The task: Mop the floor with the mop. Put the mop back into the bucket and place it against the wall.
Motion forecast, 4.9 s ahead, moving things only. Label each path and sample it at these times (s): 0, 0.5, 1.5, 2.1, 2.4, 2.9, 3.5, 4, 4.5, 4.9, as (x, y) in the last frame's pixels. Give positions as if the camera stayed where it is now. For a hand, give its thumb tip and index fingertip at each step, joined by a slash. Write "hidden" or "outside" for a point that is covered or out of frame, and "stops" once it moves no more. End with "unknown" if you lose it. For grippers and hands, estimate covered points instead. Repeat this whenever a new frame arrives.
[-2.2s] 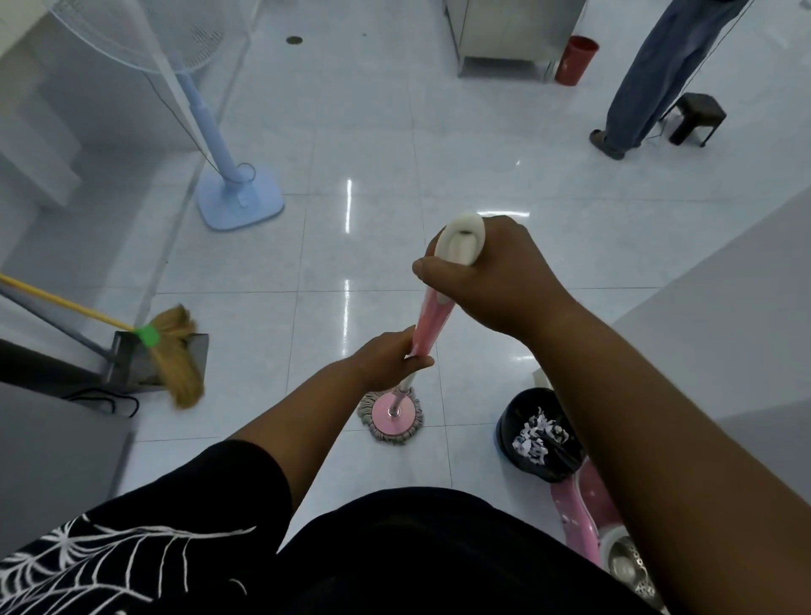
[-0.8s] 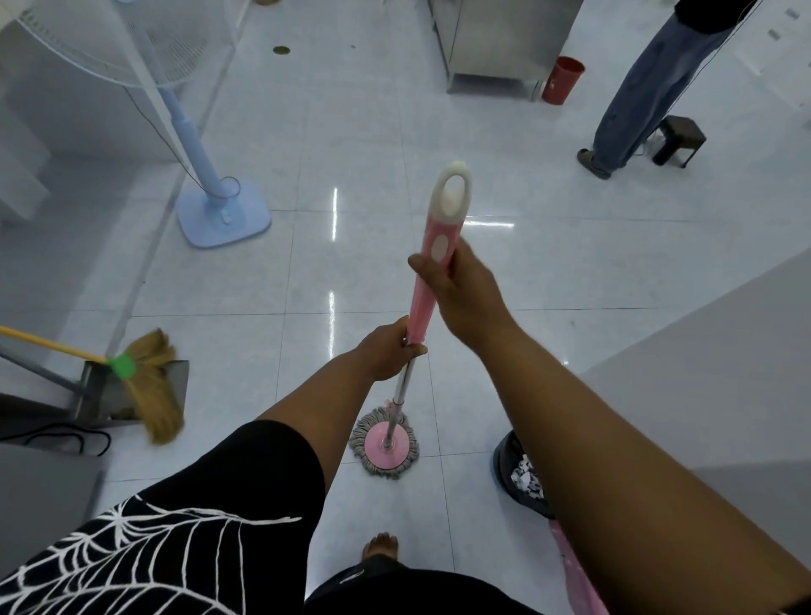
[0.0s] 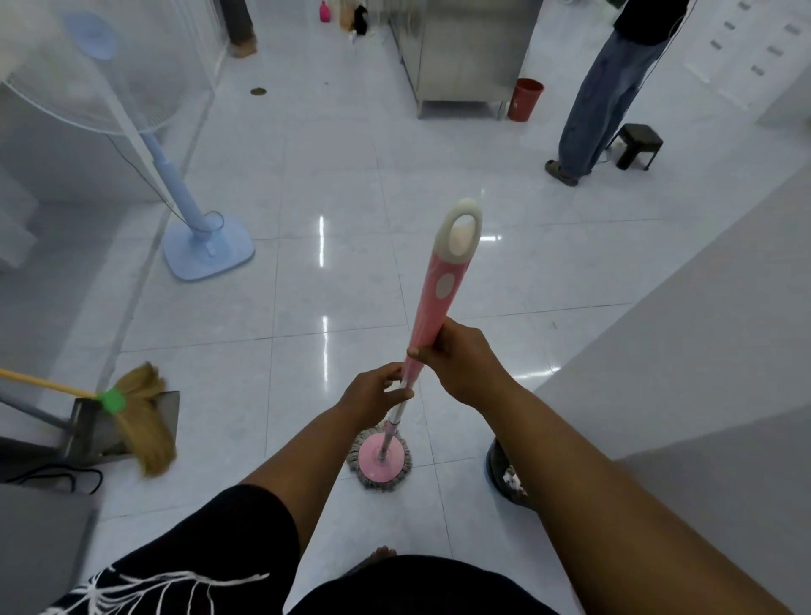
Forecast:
pink spin mop: (409, 378) (521, 415) outside outside outside outside outside outside outside outside
left hand: (411, 391)/(411, 373) (511, 423)/(512, 407) outside outside outside outside outside outside outside outside
right hand: (410, 349)/(416, 340) (548, 374)/(556, 356) outside outside outside outside outside outside outside outside

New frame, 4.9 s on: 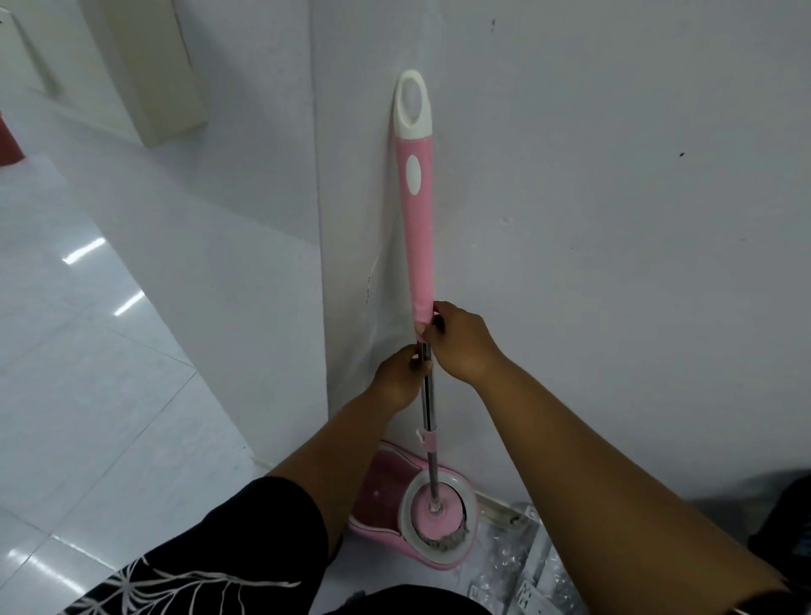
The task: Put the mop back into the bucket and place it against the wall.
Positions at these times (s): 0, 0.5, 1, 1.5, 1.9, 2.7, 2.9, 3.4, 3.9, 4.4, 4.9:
left hand: (431, 356)/(424, 351) (425, 369)/(409, 349) (404, 447)/(372, 402) outside unknown
right hand: (422, 322)/(424, 315) (443, 349)/(457, 322) (461, 433)/(470, 387) outside/(247, 609) outside unknown

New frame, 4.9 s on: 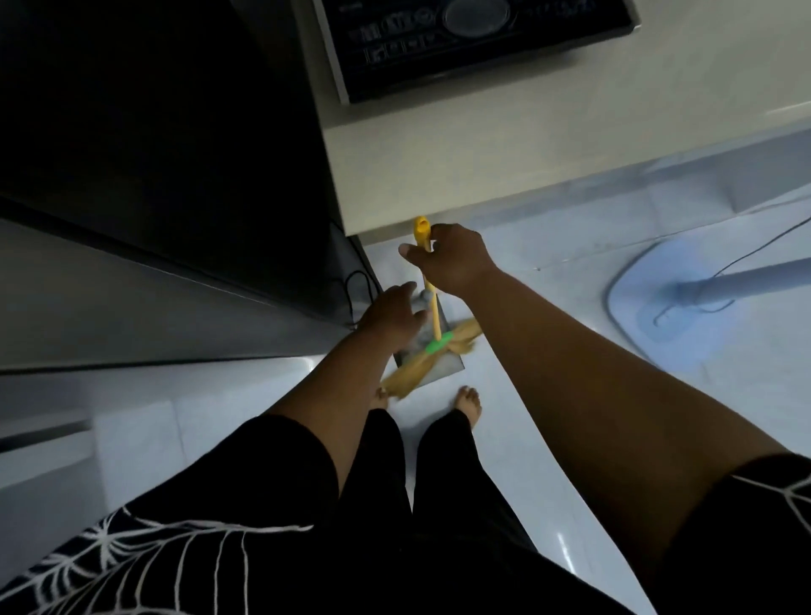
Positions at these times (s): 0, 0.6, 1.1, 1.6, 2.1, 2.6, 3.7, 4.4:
straw broom with yellow handle: (433, 308) (459, 328) (506, 326) (581, 359) (606, 490) outside outside outside
metal long-handled dustpan: (421, 342) (427, 348) (450, 333) (503, 344) (527, 412) (520, 541) outside outside
left hand: (430, 309)/(417, 290) (453, 307)/(452, 310) (533, 310)/(527, 306) (669, 348)/(647, 349) (771, 593)/(737, 576) outside outside outside
right hand: (403, 245)/(424, 253) (478, 299)/(485, 300) (597, 289)/(600, 286) (757, 363)/(752, 365) outside outside outside outside

